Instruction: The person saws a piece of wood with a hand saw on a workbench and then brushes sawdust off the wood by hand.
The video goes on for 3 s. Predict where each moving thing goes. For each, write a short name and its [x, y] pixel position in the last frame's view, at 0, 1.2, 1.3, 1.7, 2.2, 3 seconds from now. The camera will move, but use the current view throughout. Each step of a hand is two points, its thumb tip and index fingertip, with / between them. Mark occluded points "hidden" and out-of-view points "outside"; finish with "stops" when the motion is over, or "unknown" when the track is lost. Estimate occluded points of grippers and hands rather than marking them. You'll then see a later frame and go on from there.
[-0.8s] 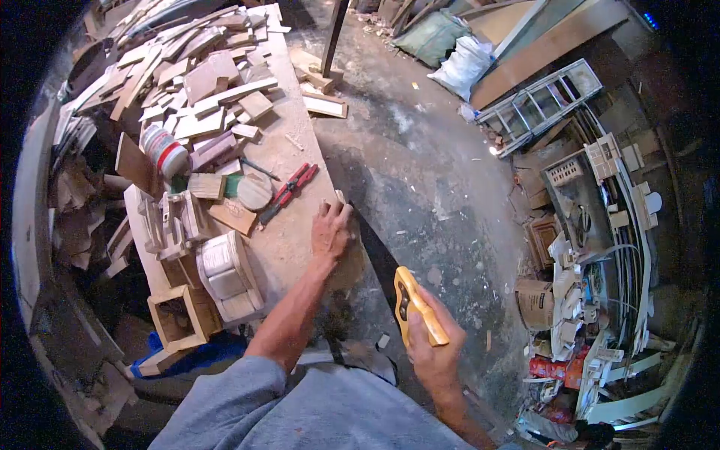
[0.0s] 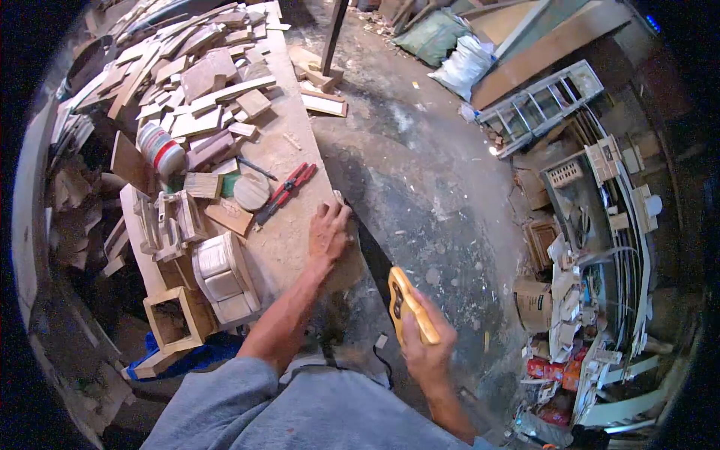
hand saw with yellow handle: [390, 281] [367, 237] [368, 246] [363, 229] [421, 296] [418, 289]
left hand: [343, 225]/[346, 210] [347, 223]/[347, 210] [345, 225]/[346, 212] [350, 230]/[350, 215] [346, 227]/[345, 211] [339, 248]/[325, 226]
right hand: [409, 310]/[414, 287] [383, 254]/[387, 241] [382, 273]/[390, 254] [369, 239]/[374, 224] [440, 333]/[442, 312] [432, 308]/[432, 292]

